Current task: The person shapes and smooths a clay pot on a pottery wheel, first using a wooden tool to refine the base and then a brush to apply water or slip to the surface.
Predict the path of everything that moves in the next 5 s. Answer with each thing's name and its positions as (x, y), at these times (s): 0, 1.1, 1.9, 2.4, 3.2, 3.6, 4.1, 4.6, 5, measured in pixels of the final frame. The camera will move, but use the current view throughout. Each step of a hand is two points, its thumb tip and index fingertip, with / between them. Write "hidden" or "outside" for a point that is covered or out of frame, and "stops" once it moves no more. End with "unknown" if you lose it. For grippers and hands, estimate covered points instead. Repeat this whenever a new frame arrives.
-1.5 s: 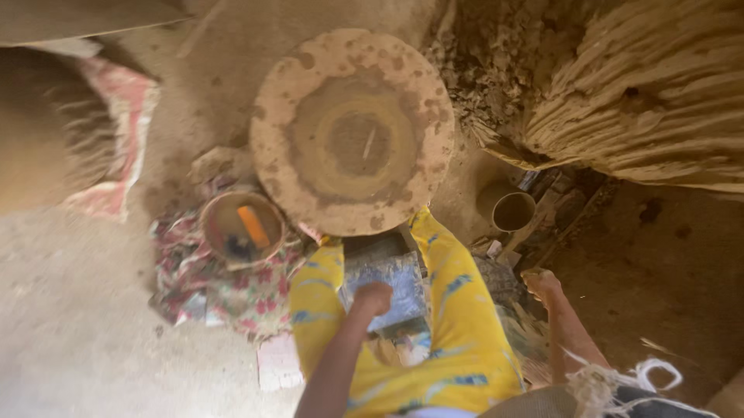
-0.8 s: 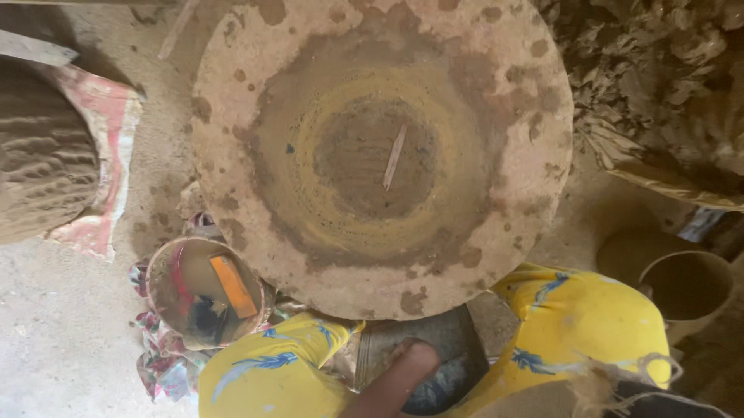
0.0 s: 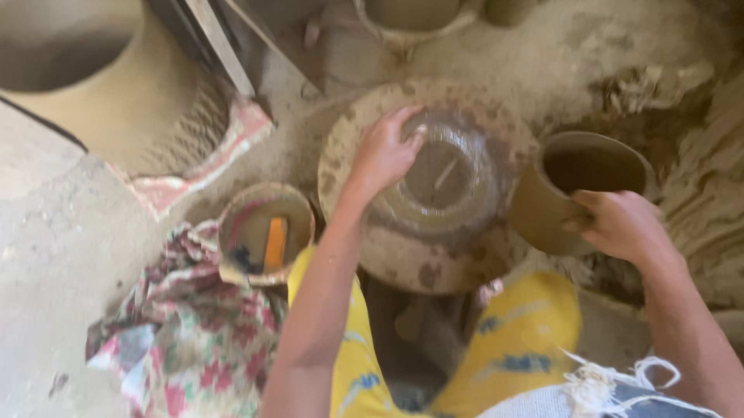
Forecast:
small clay pot: (579, 192) (459, 140) (469, 116) (465, 130) (465, 130) (465, 130) (444, 142) (458, 132) (458, 133)
wooden paddle: hidden hidden hidden (430, 298) (537, 249) (598, 221) (573, 189) (543, 226) (538, 227)
round pottery wheel: (430, 186) (430, 186) (430, 186) (430, 186) (430, 186) (430, 186) (440, 174) (451, 167) (457, 167)
left hand: (425, 127)/(420, 102) (413, 114)/(416, 102) (416, 87)/(421, 76) (271, 189)/(268, 194) (287, 224)/(283, 219) (446, 187)/(471, 159) (416, 112)/(409, 95) (428, 148)/(406, 105) (430, 143)/(411, 106)
right hand: (572, 228)/(579, 203) (505, 122)/(505, 121) (523, 103)/(521, 120) (602, 210)/(595, 219) (491, 259)/(515, 266) (519, 247)/(565, 275) (523, 236)/(561, 222) (490, 274)/(536, 263) (510, 287)/(541, 236)

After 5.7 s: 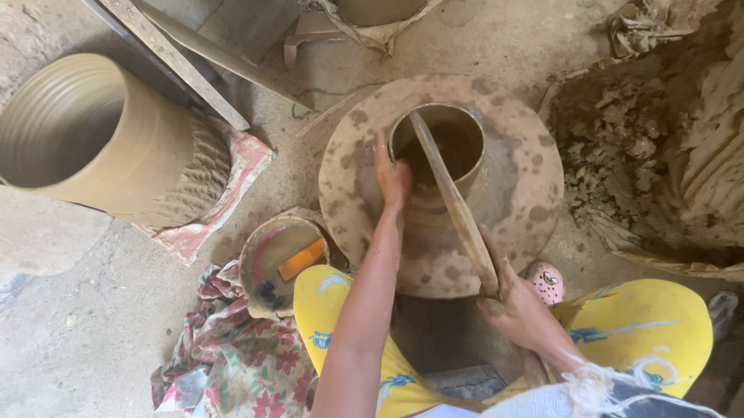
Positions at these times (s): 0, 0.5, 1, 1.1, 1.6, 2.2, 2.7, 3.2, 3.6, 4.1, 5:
small clay pot: (437, 152) (436, 148) (437, 150) (437, 149) (437, 146) (432, 151) (429, 154) (422, 148) (417, 152) (405, 158) (405, 158)
wooden paddle: (467, 226) (467, 214) (464, 212) (465, 211) (460, 204) (464, 202) (468, 205) (483, 196) (501, 207) (553, 132) (489, 236)
round pottery wheel: (441, 186) (441, 180) (440, 182) (439, 181) (442, 180) (441, 179) (438, 183) (430, 176) (429, 181) (409, 189) (409, 189)
left hand: (400, 166)/(382, 130) (403, 165)/(383, 125) (396, 144)/(374, 131) (391, 145)/(372, 134) (394, 152)/(369, 143) (398, 173)/(375, 134) (360, 138)/(368, 130) (357, 150)/(372, 144) (365, 152)/(380, 145) (335, 150)/(348, 144) (363, 359)/(361, 334)
right hand: (486, 301)/(489, 226) (485, 286)/(488, 211) (482, 280)/(483, 206) (482, 275)/(483, 201) (482, 270)/(480, 196) (485, 269)/(486, 196) (489, 275)/(488, 201) (493, 264)/(496, 199) (511, 272)/(517, 217) (528, 179)/(580, 145) (479, 268)/(523, 255)

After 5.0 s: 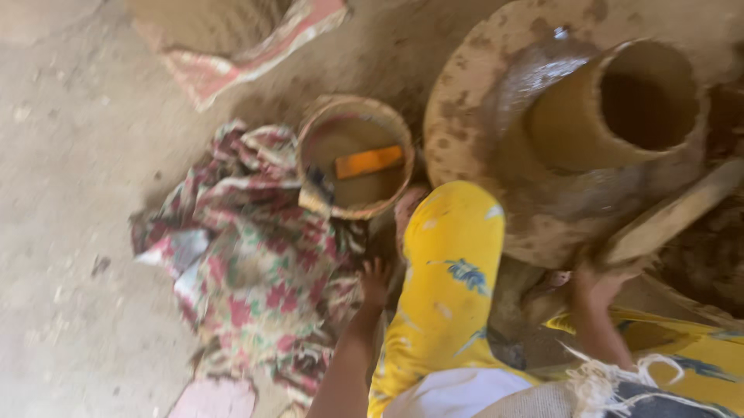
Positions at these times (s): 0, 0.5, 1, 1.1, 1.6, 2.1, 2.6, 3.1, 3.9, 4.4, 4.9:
wooden paddle: (657, 229) (737, 235) outside outside (656, 188) (650, 209) (677, 197) (715, 194) (671, 206) (684, 201) (687, 213)
round grey stone: hidden (350, 267) (631, 90) (624, 82) (610, 84) (611, 88) (623, 93) (633, 78) (659, 93) (628, 84) (615, 95)
left hand: (394, 289)/(398, 264) (338, 257)/(338, 223) (677, 32)/(651, 49) (671, 27)/(640, 45) (661, 29)/(626, 50) (660, 42)/(622, 63) (675, 48)/(634, 63) (685, 40)/(638, 61) (715, 51)/(672, 75) (678, 39)/(641, 67) (664, 52)/(625, 69)
right hand: (585, 249)/(650, 254) (649, 259)/(669, 250) (695, 300)/outside (670, 286)/(689, 252) (611, 247)/(692, 207) (604, 250)/(651, 216) (635, 253)/(707, 206) (659, 249)/(706, 213) (636, 271)/(677, 213) (632, 256)/(685, 222) (657, 272)/(689, 217)

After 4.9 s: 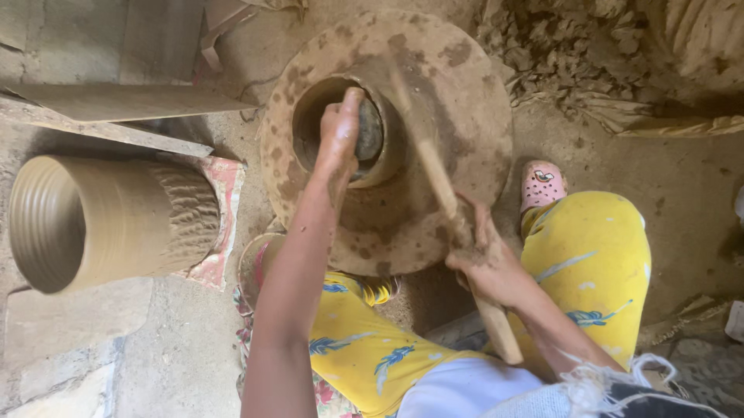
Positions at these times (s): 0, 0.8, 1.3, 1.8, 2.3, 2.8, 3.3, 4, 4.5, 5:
wooden paddle: (444, 195) (434, 190) (442, 196) (425, 201) (452, 173) (475, 161) (521, 78) (496, 204) (486, 255) (486, 255)
round grey stone: (366, 130) (361, 127) (361, 137) (364, 128) (360, 118) (374, 106) (375, 98) (346, 128) stops
left hand: (355, 88)/(358, 106) (348, 88)/(361, 104) (344, 96)/(356, 109) (340, 88)/(350, 103) (337, 79)/(356, 103) (349, 70)/(350, 92) (372, 62)/(338, 81) (290, 250)/(293, 253) (302, 256)/(298, 250) (404, 133)/(399, 85)
right hand: (449, 261)/(453, 193) (446, 249)/(459, 185) (456, 264)/(455, 197) (446, 257)/(452, 190) (464, 253)/(457, 183) (489, 245)/(482, 172) (520, 186)/(520, 104) (527, 212)/(533, 208) (631, 94)/(662, 44) (454, 34)/outside

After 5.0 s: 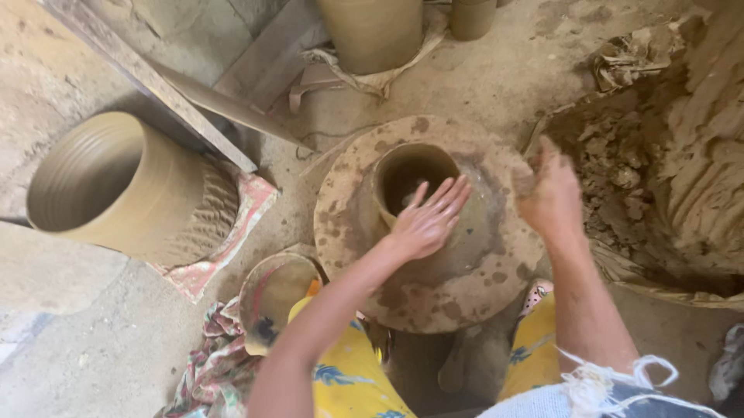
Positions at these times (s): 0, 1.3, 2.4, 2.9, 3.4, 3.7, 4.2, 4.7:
small clay pot: (416, 188) (420, 180) (423, 179) (425, 169) (426, 151) stops
left hand: (454, 215)/(463, 184) (378, 161)/(369, 150) (375, 167)/(391, 164) (374, 163)/(374, 149) (392, 212)/(405, 201) (406, 219)/(415, 182) (573, 170)/(587, 142) (560, 200)/(564, 180)
right hand: (518, 168)/(547, 131) (564, 236)/(575, 241) (482, 165)/(459, 158) (483, 165)/(473, 159) (709, 136)/outside outside outside (705, 240)/(713, 236)

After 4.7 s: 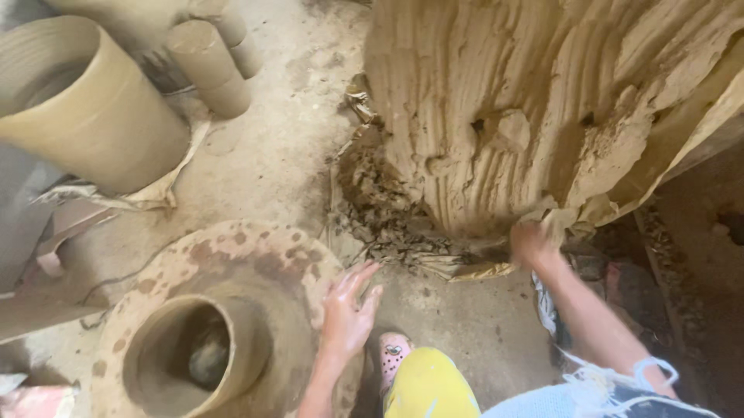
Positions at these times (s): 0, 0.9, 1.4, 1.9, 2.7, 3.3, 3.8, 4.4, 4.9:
lump of wet clay: (546, 226) (387, 285) (377, 282) (418, 271) (402, 267) (361, 329) (393, 362) outside outside
left hand: (379, 291)/(375, 267) (358, 255)/(391, 262) (338, 259)/(375, 250) (388, 245)/(423, 247) (361, 240)/(404, 232) (307, 297)/(363, 277) (329, 335)/(380, 307) outside outside
right hand: (513, 241)/(516, 235) (506, 136)/(549, 120) (471, 254)/(476, 256) (466, 262)/(473, 257) (511, 169)/(551, 134) (478, 297)/(475, 284) outside/(389, 405) outside outside

